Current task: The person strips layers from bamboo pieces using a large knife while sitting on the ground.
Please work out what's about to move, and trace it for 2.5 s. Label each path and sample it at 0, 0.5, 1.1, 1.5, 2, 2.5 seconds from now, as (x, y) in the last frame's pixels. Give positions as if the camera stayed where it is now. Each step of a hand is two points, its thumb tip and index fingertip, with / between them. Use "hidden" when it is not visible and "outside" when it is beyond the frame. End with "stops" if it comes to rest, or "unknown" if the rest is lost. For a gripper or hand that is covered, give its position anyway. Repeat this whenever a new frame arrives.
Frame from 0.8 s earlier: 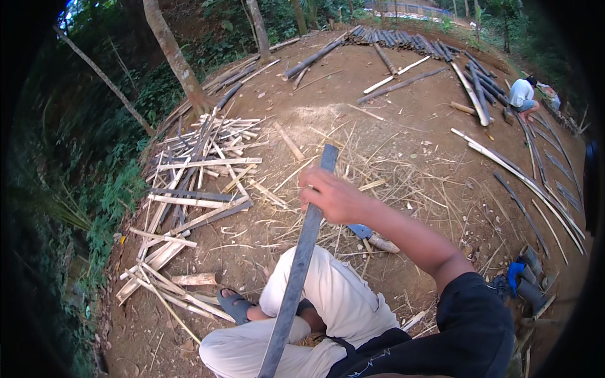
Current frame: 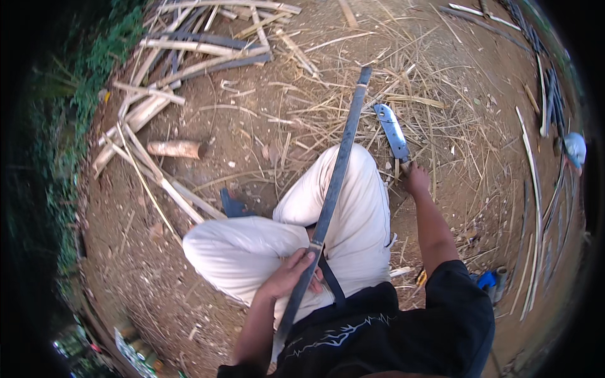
long dark bamboo strip: (327, 213) (332, 212) (358, 214) (356, 224) (358, 217) (350, 227)
large knife with holes in the blade: (397, 143) (413, 146) (352, 228) (361, 208) (346, 236) (369, 197)
left hand: (312, 252)/(321, 261) (328, 252)/(331, 256) (331, 271)/(336, 272) (339, 270)/(338, 265) (334, 280)/(331, 277) (307, 306)/(302, 301)
right hand: (407, 179)/(416, 164) (412, 179)/(423, 176) (379, 259)/(390, 241) (390, 242)/(398, 232) (387, 237)/(397, 232) (391, 223)/(401, 214)

